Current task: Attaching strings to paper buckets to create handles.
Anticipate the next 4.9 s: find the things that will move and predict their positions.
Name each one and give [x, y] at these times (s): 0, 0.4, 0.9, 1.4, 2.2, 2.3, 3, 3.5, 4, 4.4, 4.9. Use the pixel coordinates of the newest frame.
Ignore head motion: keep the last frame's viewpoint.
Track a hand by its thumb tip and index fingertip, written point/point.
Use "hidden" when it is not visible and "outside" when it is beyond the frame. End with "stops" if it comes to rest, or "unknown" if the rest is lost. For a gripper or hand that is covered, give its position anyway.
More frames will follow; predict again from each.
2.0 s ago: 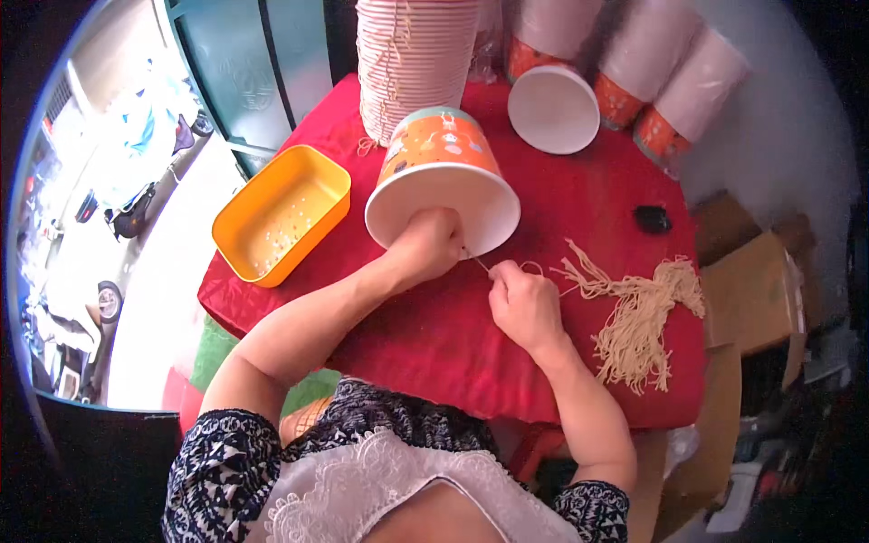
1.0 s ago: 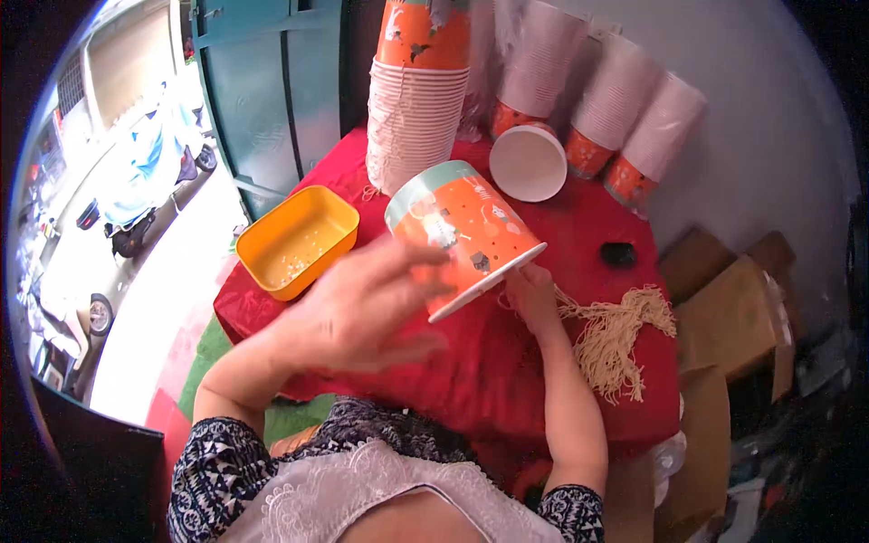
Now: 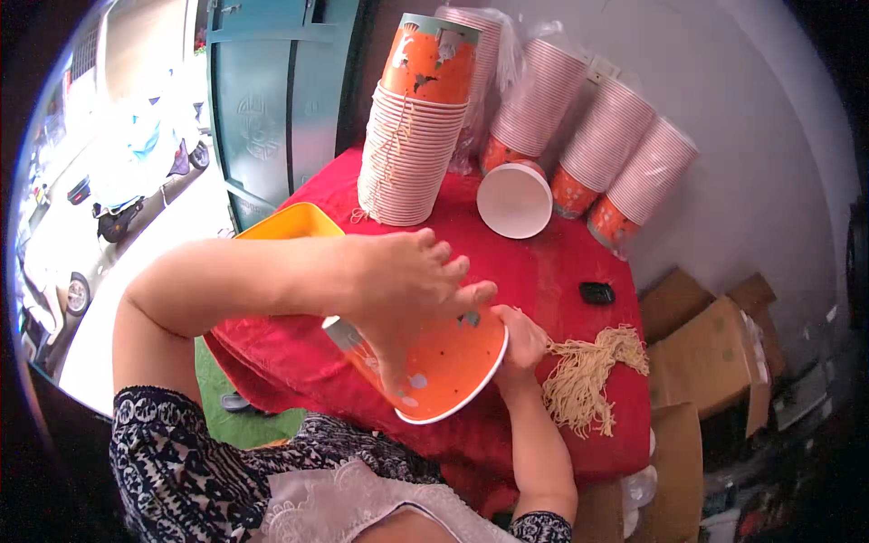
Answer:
orange patterned paper bucket: [434, 360] [438, 248] [418, 217] [466, 285] [445, 316] stops
beige string: [493, 288] [498, 267] [477, 303] [529, 366] [495, 363] [485, 362] [451, 379] [457, 358] [487, 372] [454, 346] [540, 307]
left hand: [398, 386]/[477, 282] [409, 285]/[452, 191] [405, 242]/[411, 162] [421, 304]/[436, 220] [356, 253]/[366, 226] [397, 292]/[404, 268] [440, 367]/[441, 352] [389, 327]/[391, 307] [455, 384]/[457, 361] [418, 345]/[430, 334] [398, 327]/[399, 324]
right hand: [483, 319]/[497, 309] [510, 298]/[508, 293] [483, 329]/[482, 333] [561, 458]/[534, 436] [576, 367]/[506, 329] [574, 365]/[502, 326] [461, 374]/[474, 349] [470, 361]/[470, 356] [515, 351]/[502, 349] [468, 360]/[466, 354] [635, 341]/[631, 335]

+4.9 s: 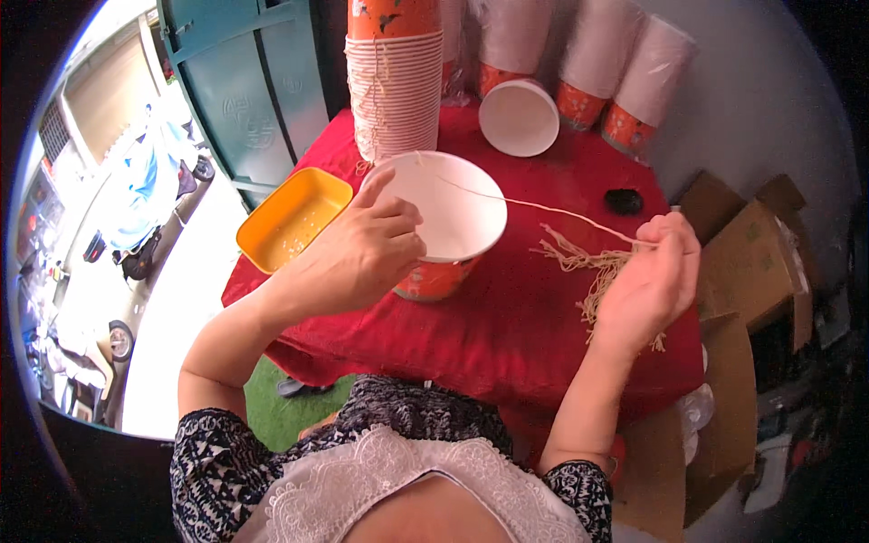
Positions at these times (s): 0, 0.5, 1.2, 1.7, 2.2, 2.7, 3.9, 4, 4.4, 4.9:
orange patterned paper bucket: [437, 224] [437, 224] [437, 224] [419, 219] [420, 216] [426, 145] [447, 189] [448, 188] [440, 189] [436, 190]
beige string: [557, 210] [493, 243] [491, 234] [488, 232] [486, 228] [422, 136] hidden hidden [429, 187] [403, 259]
left hand: [412, 261]/[412, 257] [414, 242]/[423, 234] [430, 239]/[440, 239] [447, 267]/[453, 268] [436, 260]/[432, 261] [431, 226]/[426, 220] [462, 239]/[452, 248] [466, 240]/[455, 252] [461, 252]/[459, 254] [464, 249]/[458, 245]
right hand: [668, 234]/[663, 227] [490, 299]/[495, 301] [476, 291]/[483, 293] [468, 280]/[475, 278] [482, 282]/[478, 239] [471, 219]/[477, 217] [488, 263]/[470, 249] [490, 260]/[473, 248] [499, 234]/[482, 216] [412, 353]/[398, 337]

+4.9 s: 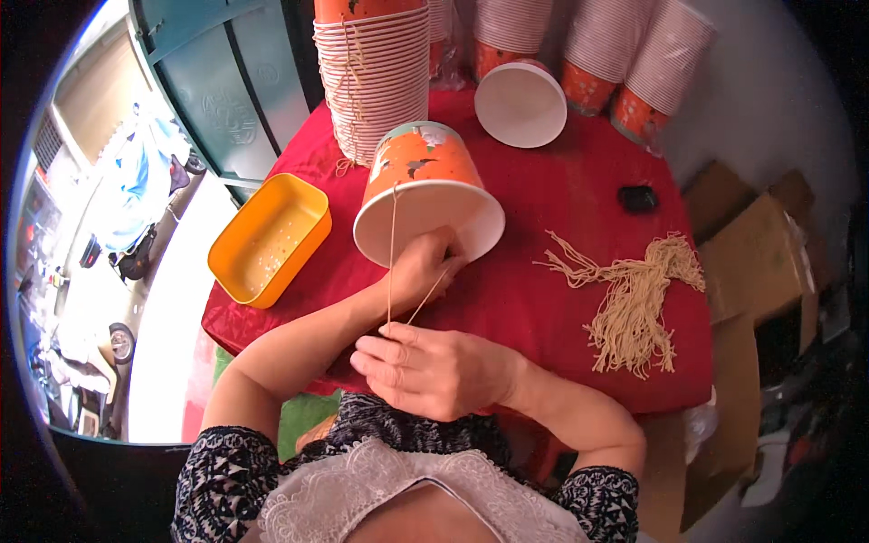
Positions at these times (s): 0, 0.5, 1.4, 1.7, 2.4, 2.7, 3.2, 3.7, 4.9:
beige string: [391, 278] [395, 269] [395, 269] [389, 270] [392, 255] [392, 269] [400, 272] [420, 270] [415, 285]
right hand: [401, 391]/[385, 375] [412, 390]/[404, 383] [484, 247]/[480, 238] [476, 254]/[480, 249] [474, 264]/[476, 260] [480, 256]/[474, 242] [482, 254]/[474, 238] [484, 251]/[475, 229] [478, 257]/[474, 246]

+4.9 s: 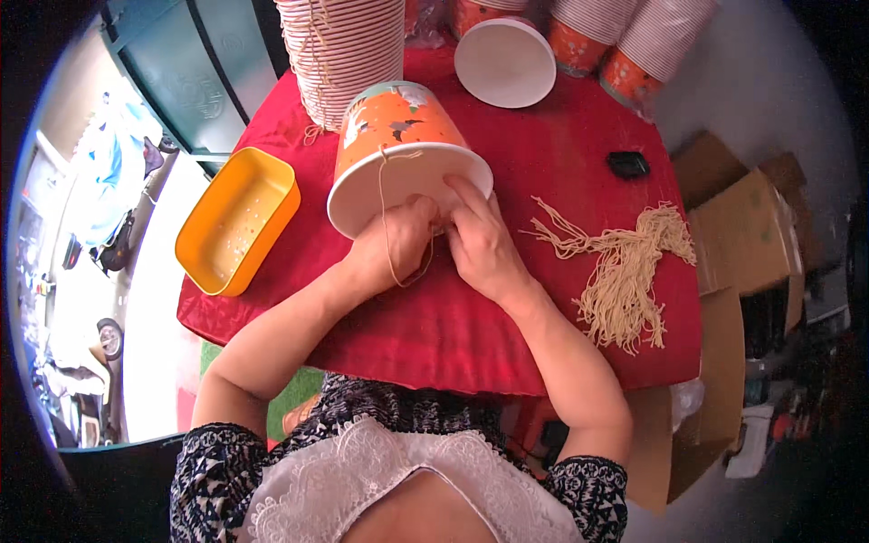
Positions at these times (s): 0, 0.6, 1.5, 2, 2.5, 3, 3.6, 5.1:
beige string: [390, 258] [395, 235] [399, 213] [399, 208] [430, 194] [424, 202] [460, 210] [420, 198]
left hand: [427, 227]/[424, 219] [417, 211]/[412, 205] [429, 213]/[425, 218] [430, 207]/[424, 219] [432, 211]/[425, 228] [436, 208]/[429, 223] [430, 206]/[427, 224] [436, 209]/[433, 220]
right hand: [456, 225]/[452, 214] [454, 235]/[454, 230] [456, 240]/[450, 226] [431, 243]/[438, 239] [469, 245]/[475, 231] [449, 246]/[443, 225] [475, 215]/[481, 201] [450, 243]/[457, 236]

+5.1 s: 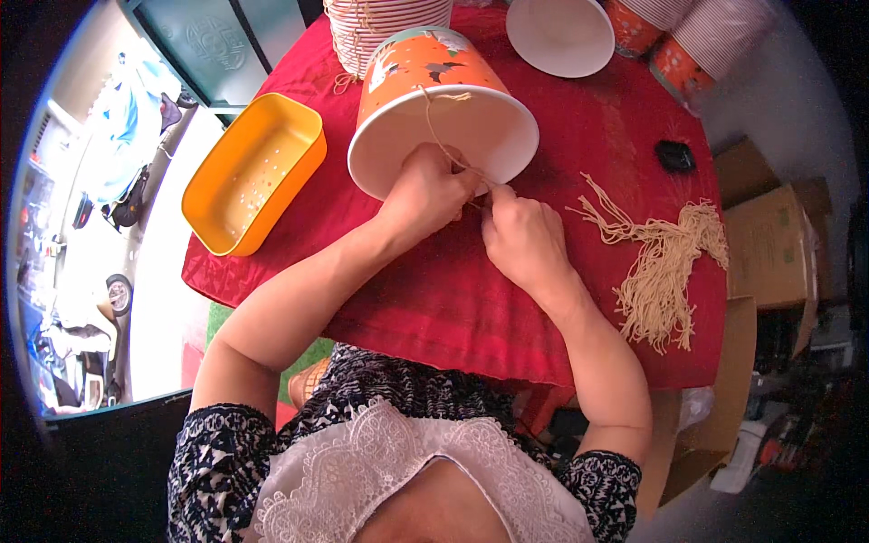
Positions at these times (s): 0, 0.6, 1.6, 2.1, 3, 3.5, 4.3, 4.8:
beige string: [462, 162] [468, 153] [475, 168] [459, 168] [464, 172] [452, 186] stops
left hand: [479, 175]/[474, 187] [477, 210]/[483, 195] [474, 202]/[473, 191] [473, 204]/[477, 190] [475, 200]/[477, 192] [476, 191]/[474, 188] [472, 194]/[472, 191] [478, 187]/[474, 191]
right hand: [490, 214]/[498, 207] [497, 204]/[500, 202] [503, 192]/[505, 189] [499, 199]/[503, 191] [500, 199]/[502, 195] [491, 204]/[487, 200] [490, 201]/[489, 188] [486, 197]/[488, 188]

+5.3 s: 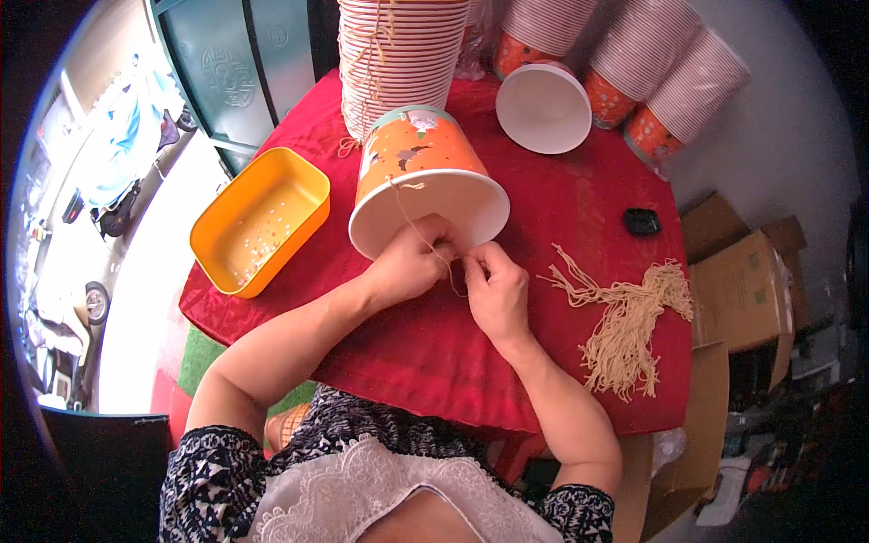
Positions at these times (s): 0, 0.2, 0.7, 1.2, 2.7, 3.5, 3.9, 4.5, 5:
orange patterned paper bucket: [426, 183] [421, 182] [426, 183] [426, 184] [426, 185] [420, 183] [420, 183] [427, 182] [496, 151]
beige string: [436, 251] [434, 253] [433, 254] [431, 254] [433, 263] [426, 253] [431, 256] [436, 252] [492, 246]
left hand: [455, 249]/[455, 251] [451, 257]/[452, 247] [448, 259]/[449, 254] [451, 264]/[450, 260] [450, 265]/[454, 263] [447, 256]/[446, 252] [446, 251]/[441, 249] [444, 250]/[439, 249] [409, 280]/[413, 272]
right hand: [469, 257]/[471, 257] [469, 256]/[472, 257] [466, 256]/[472, 252] [468, 255]/[470, 251] [468, 258]/[464, 259] [470, 263]/[473, 262] [476, 261]/[478, 263] [477, 244]/[483, 256] [538, 221]/[525, 239]

